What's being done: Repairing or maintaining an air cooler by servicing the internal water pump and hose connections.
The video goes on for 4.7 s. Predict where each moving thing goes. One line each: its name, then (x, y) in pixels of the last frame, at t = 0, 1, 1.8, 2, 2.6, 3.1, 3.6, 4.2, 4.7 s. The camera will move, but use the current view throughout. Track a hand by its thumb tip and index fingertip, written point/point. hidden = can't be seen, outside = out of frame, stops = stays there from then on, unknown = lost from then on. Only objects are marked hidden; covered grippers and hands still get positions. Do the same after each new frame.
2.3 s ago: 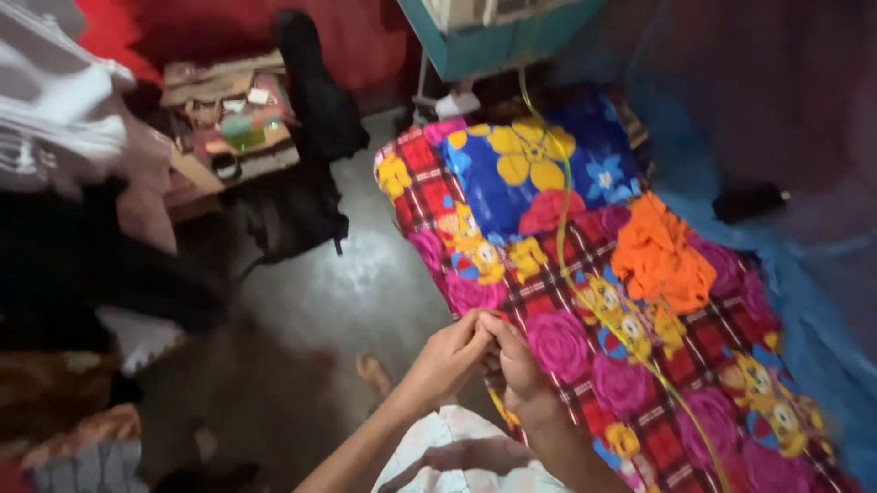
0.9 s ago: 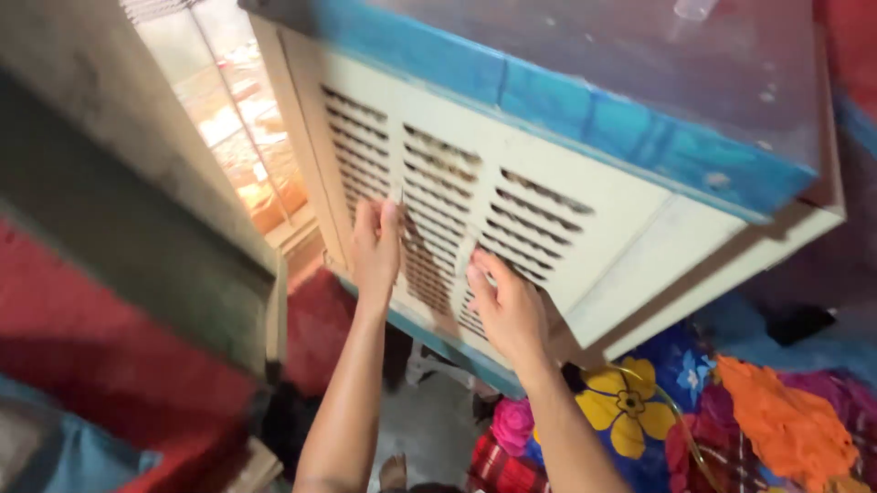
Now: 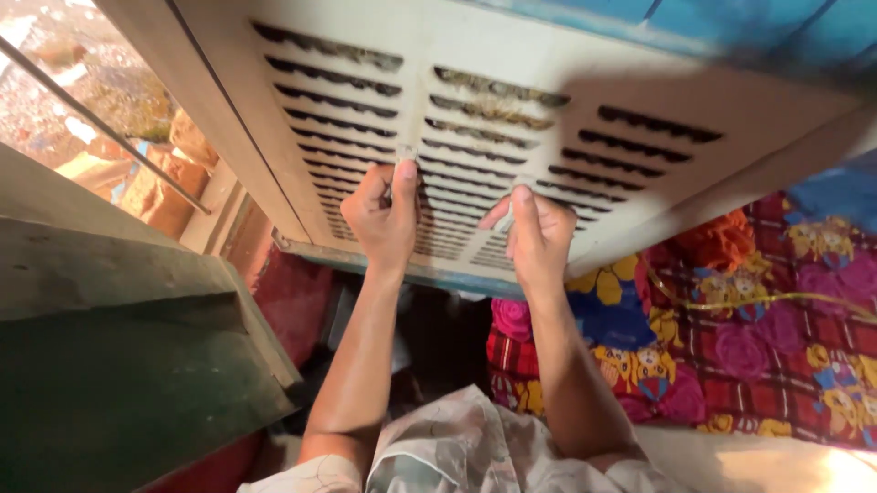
cream louvered cooler panel: (466, 171) (461, 196) (460, 166) (459, 167) (454, 179) (459, 173) (433, 214) (474, 303) (409, 310)
left hand: (407, 163)/(411, 181) (408, 168)/(409, 190) (397, 155)/(401, 183) (395, 156)/(398, 185) (396, 172)/(399, 204) (399, 169)/(401, 198) (377, 218)/(383, 239) (393, 313)/(413, 328) (349, 312)/(367, 324)
right hand: (522, 190)/(492, 223) (527, 196)/(494, 226) (519, 186)/(486, 216) (518, 189)/(489, 219) (520, 203)/(488, 233) (522, 198)/(493, 230) (482, 244)/(457, 270) (500, 345)/(482, 352) (446, 356)/(429, 349)

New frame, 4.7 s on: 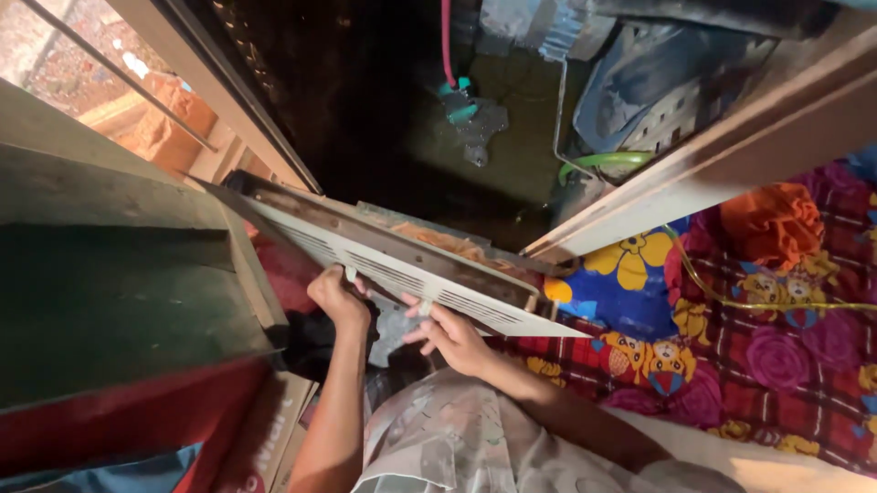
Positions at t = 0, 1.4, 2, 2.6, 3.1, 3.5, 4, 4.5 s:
cream louvered cooler panel: (395, 271) (336, 263) (354, 256) (398, 283) (434, 279) (438, 269) (414, 252) (414, 252)
left hand: (334, 267)/(352, 281) (347, 285)/(360, 285) (339, 292)/(336, 288) (402, 302)/(407, 287) (423, 310)/(427, 300) (420, 289)/(426, 275) (436, 287)/(434, 277) (506, 202)/(504, 194)
right hand: (425, 323)/(410, 314) (396, 298)/(400, 274) (412, 311)/(417, 287) (432, 315)/(431, 297) (469, 314)/(467, 299) (487, 303)/(478, 295) (474, 289)/(474, 268) (526, 352)/(523, 334)

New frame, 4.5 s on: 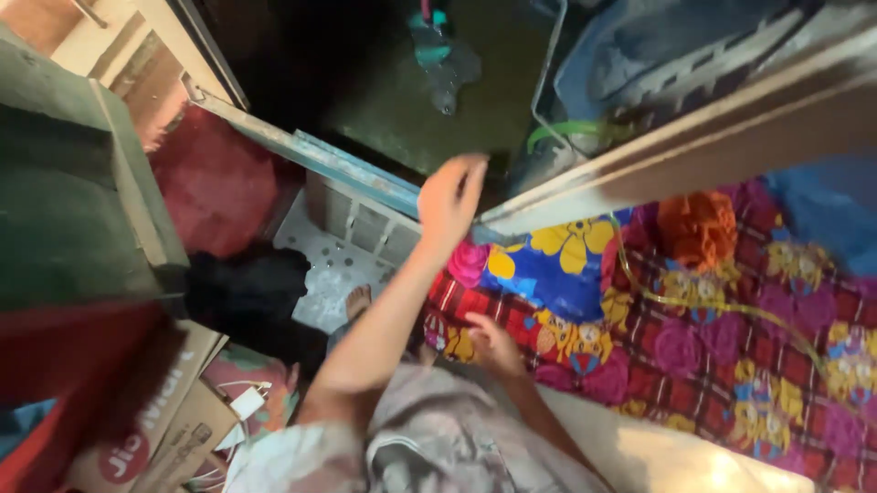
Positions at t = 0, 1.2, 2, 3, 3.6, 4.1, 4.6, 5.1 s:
yellow-green water hose: (569, 129) (534, 108) (529, 110) (541, 102) (542, 99) (535, 99) (542, 95) (541, 102)
left hand: (482, 169)/(481, 161) (461, 123)/(455, 112) (425, 146)/(433, 146) (443, 133)/(451, 143) outside (425, 120)/(432, 120) (415, 109)/(418, 107) outside
right hand: (471, 330)/(471, 312) (451, 214)/(456, 196) (470, 120)/(472, 125) (477, 116)/(479, 119) (475, 127)/(479, 130) (472, 106)/(475, 110) (482, 91)/(482, 99) (479, 94)/(481, 98)

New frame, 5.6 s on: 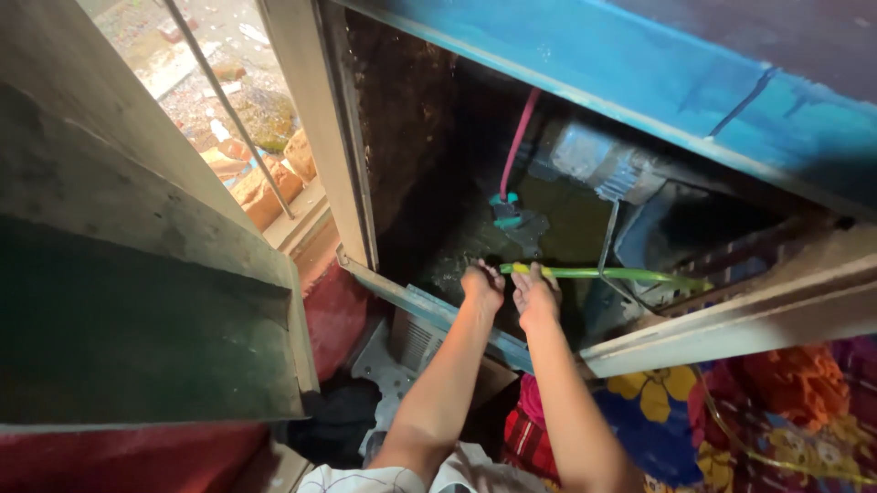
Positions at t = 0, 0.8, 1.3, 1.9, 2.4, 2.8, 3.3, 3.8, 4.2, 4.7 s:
yellow-green water hose: (592, 273) (578, 262) (574, 257) (582, 263) (587, 270) (593, 270) (600, 264) (597, 275) stops
left hand: (479, 260)/(483, 263) (440, 216)/(445, 214) (470, 258)/(472, 261) (398, 124)/(401, 105) (474, 271)/(477, 269) (473, 284)/(477, 282) (476, 88)/(486, 82) (481, 280)/(488, 278) (481, 280)/(485, 276) (484, 255)/(496, 254)
right hand: (535, 264)/(534, 264) (520, 255)/(519, 255) (516, 255)/(515, 254) (519, 262)/(517, 260) (526, 272)/(523, 271) (526, 276)/(526, 275) (523, 275)/(526, 271) (532, 279)/(529, 278) stops

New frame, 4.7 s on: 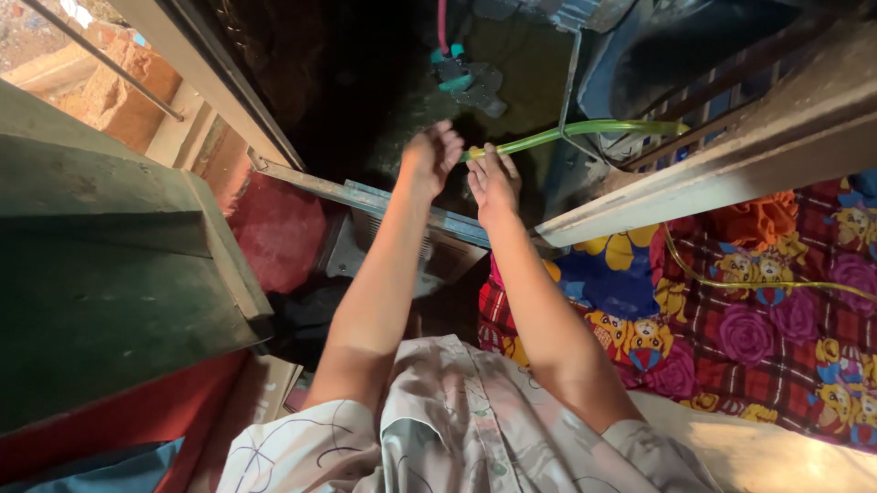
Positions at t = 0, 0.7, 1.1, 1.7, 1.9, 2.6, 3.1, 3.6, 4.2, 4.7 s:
yellow-green water hose: (565, 131) (582, 140) (598, 159) stops
teal and black water pump: (451, 68) (451, 68) (451, 68) (450, 97) (450, 106) (448, 141) (431, 159) (427, 160) (439, 157) (438, 156)
pink pump hose: (443, 25) (443, 25) (443, 25) outside (450, 1) (421, 53) (488, 80) (474, 90) (474, 83) (467, 81)
left hand: (435, 127)/(449, 124) (443, 188)/(444, 177) (453, 145)/(452, 137) (456, 30)/(451, 19) (466, 43)/(458, 39) (473, 72)/(470, 80) (403, 146)/(401, 131) (419, 149)/(417, 131) (414, 138)/(435, 156) (421, 142)/(425, 137)
right hand: (491, 147)/(488, 146) (494, 175)/(502, 168) (502, 184)/(516, 183) (491, 201)/(498, 182) (491, 184)/(497, 165) (442, 168)/(469, 130) (427, 168)/(427, 149) (427, 153)/(424, 150) (493, 167)/(465, 160) (452, 164)/(453, 165)

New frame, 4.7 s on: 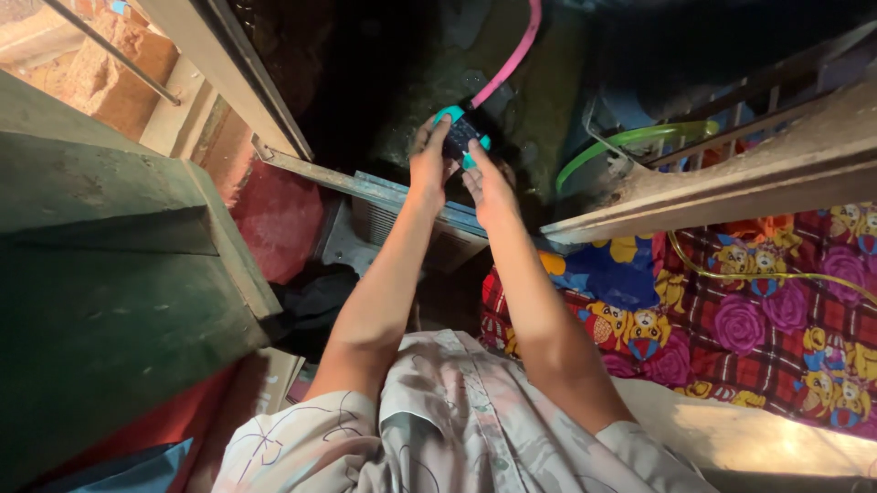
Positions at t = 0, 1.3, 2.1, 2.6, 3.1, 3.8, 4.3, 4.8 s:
teal and black water pump: (462, 136) (454, 144) (455, 142) (443, 136) (447, 141) (448, 139) (450, 138) (456, 158)
pink pump hose: (518, 55) (487, 70) (490, 73) (466, 72) (451, 62) (471, 66) (482, 68) (505, 71)
left hand: (447, 120)/(448, 115) (443, 129)/(437, 127) (438, 128)/(441, 128) (414, 115)/(426, 117) (437, 131)/(410, 111) (434, 128)/(428, 116) (434, 128)/(434, 120) (424, 140)/(452, 142)
right hand: (476, 145)/(475, 146) (457, 176)/(481, 135) (462, 174)/(482, 142) (469, 167)/(484, 134) (473, 175)/(487, 139) (454, 172)/(477, 134) (457, 175)/(478, 135) (467, 189)/(531, 155)

